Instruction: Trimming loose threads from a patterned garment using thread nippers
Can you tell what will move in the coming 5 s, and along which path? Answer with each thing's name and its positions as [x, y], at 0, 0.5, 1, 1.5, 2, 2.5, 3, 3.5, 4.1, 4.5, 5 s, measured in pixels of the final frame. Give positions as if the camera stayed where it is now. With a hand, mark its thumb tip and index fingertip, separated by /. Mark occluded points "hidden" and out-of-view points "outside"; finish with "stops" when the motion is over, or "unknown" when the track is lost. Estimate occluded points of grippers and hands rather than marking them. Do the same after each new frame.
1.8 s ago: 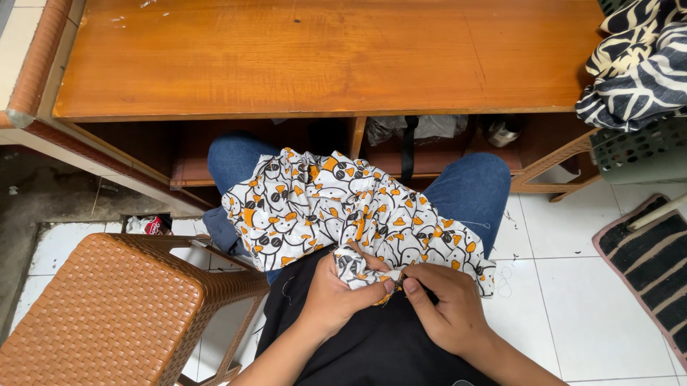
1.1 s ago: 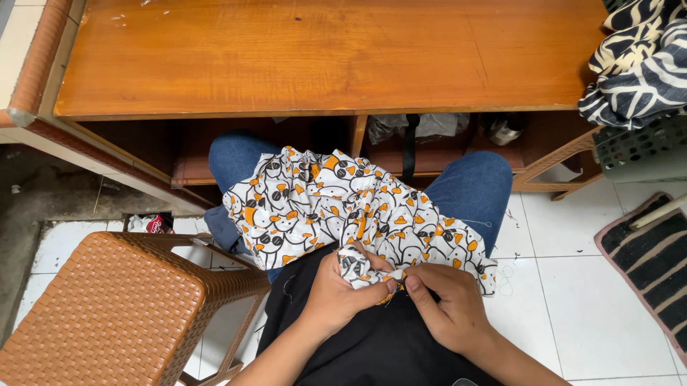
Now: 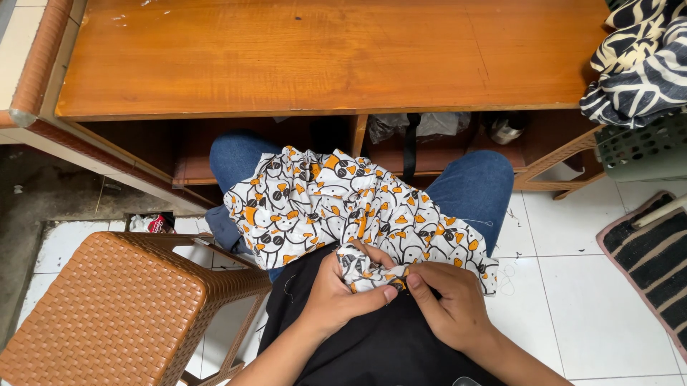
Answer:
small black thread nippers: [407, 273] [405, 275] [407, 276] [442, 307] [445, 311] [445, 330] [442, 338] [444, 354] [442, 358] [434, 366] [444, 299]
left hand: [394, 291]/[388, 271] [396, 284]/[385, 274] [396, 285]/[365, 276] [397, 294]/[361, 299] [397, 293]/[362, 301] [395, 296]/[363, 304] [391, 288]/[361, 303] [394, 297]/[361, 311] [400, 303]/[362, 315] [398, 305]/[360, 313] [399, 287]/[358, 295]
right hand: [411, 276]/[411, 290] [411, 276]/[412, 292] [411, 278]/[410, 290] [403, 297]/[410, 287] [408, 290]/[410, 292] [406, 298]/[408, 301] [404, 302]/[407, 303] [407, 313]/[408, 309] [407, 313]/[411, 311] [407, 322]/[410, 317] [405, 282]/[409, 285]

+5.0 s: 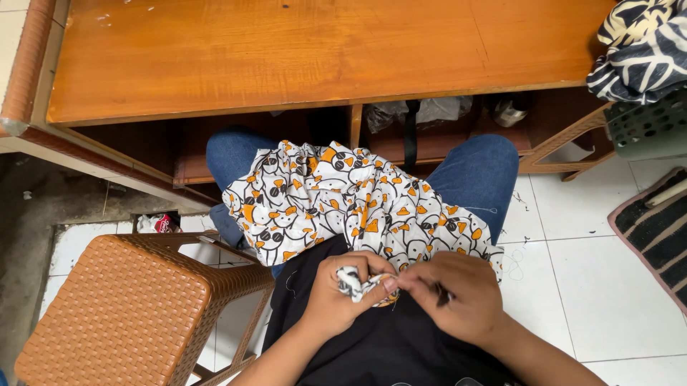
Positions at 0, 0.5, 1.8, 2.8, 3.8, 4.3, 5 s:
small black thread nippers: [441, 294] [437, 261] [408, 282] stops
left hand: [395, 282]/[353, 292] [391, 278]/[354, 284] [404, 288]/[361, 298] stops
right hand: [401, 278]/[405, 280] [404, 267]/[397, 261] [415, 265]/[432, 292] [417, 263]/[439, 291] [417, 262]/[443, 291] [415, 263]/[437, 294] [416, 264]/[438, 294]

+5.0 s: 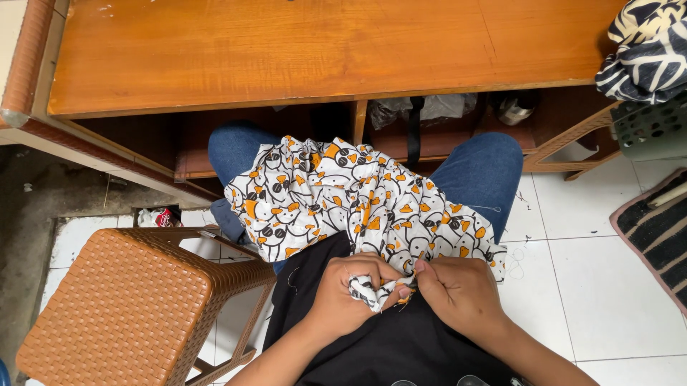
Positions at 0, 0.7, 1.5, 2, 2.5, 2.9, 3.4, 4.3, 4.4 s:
small black thread nippers: [413, 278] [413, 278] [413, 277] [411, 279] [439, 273] [450, 338] [453, 353] [458, 280] [453, 286]
left hand: [410, 287]/[370, 297] [413, 292]/[371, 300] [413, 292]/[373, 297] [412, 291]/[370, 298] [410, 292]/[368, 295] [393, 290]/[367, 308] [383, 294]/[363, 312] [382, 299]/[355, 318] [385, 303]/[358, 320]
right hand: [421, 264]/[443, 294] [421, 263]/[443, 292] [419, 262]/[444, 290] [420, 262]/[441, 290] [434, 280]/[397, 265] [416, 297]/[410, 297] [420, 311]/[409, 304] [435, 272]/[420, 271] [417, 279]/[409, 272]

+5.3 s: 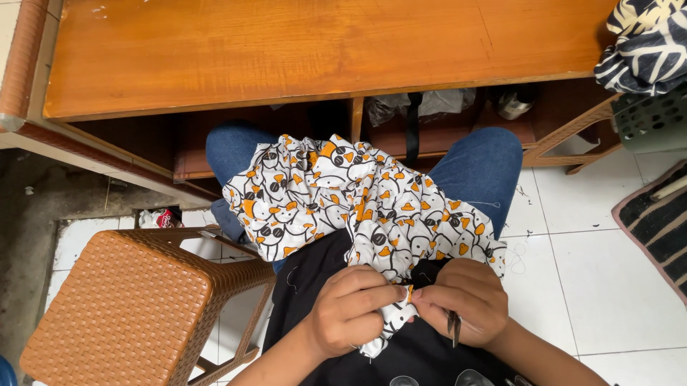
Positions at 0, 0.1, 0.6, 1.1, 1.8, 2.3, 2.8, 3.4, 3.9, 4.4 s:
small black thread nippers: [454, 326] [452, 331] [451, 340] [454, 332] [450, 321] [450, 288] [449, 275] [444, 273] [419, 280] [414, 281]
left hand: [385, 305]/[359, 322] [385, 308]/[359, 322] [383, 305]/[363, 322] [401, 299]/[400, 281] [398, 303]/[407, 292] [404, 290]/[406, 283] [395, 289]/[406, 275] [403, 281]/[394, 280] [410, 291]/[403, 284] [410, 290]/[403, 282]
right hand: [411, 290]/[417, 291] [408, 298]/[412, 292] [412, 304]/[413, 294] [409, 299]/[417, 293] [405, 308]/[405, 284] [416, 281]/[413, 282] [416, 272]/[415, 273] [459, 260]/[423, 275] [426, 266]/[428, 293] [423, 265]/[444, 290]

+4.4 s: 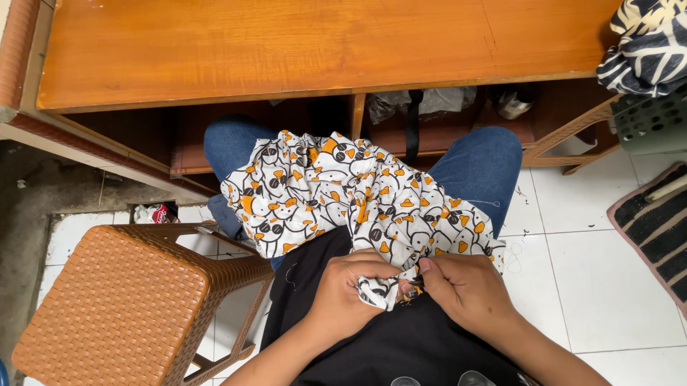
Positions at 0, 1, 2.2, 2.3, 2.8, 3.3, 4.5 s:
small black thread nippers: [415, 280] [413, 279] [411, 280] [410, 278] [424, 270] [444, 256] [433, 272]
left hand: [413, 288]/[406, 281] [413, 289]/[406, 282] [413, 291]/[404, 283] [413, 289]/[404, 282] [411, 284]/[402, 283] [404, 280]/[402, 269] [392, 268]/[376, 265]
right hand: [424, 263]/[446, 289] [423, 261]/[444, 286] [421, 261]/[442, 285] [419, 260]/[440, 284] [429, 250]/[425, 275] [411, 262]/[418, 272] [443, 264]/[429, 282]

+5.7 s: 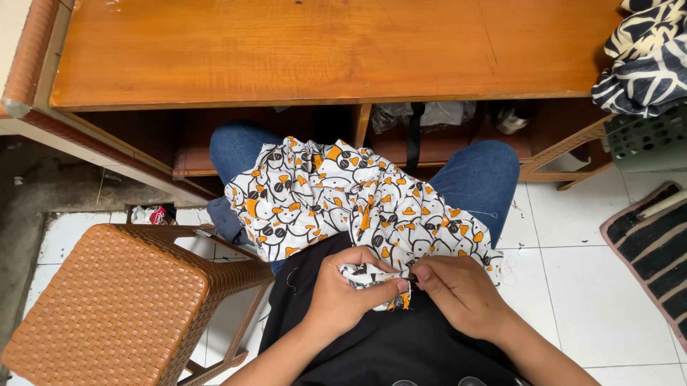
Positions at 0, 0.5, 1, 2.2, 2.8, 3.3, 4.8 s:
small black thread nippers: [413, 276] [412, 276] [412, 277] [412, 280] [411, 279] [443, 279] [447, 275]
left hand: [407, 285]/[391, 279] [406, 284]/[394, 278] [407, 286]/[391, 280] [409, 289]/[390, 283] [409, 288]/[391, 282] [411, 287]/[389, 283] [403, 277]/[406, 274]
right hand: [419, 271]/[420, 288] [420, 270]/[423, 289] [420, 271]/[423, 290] [417, 271]/[429, 293] [417, 270]/[430, 291] [399, 284]/[398, 276] [417, 268]/[413, 272]

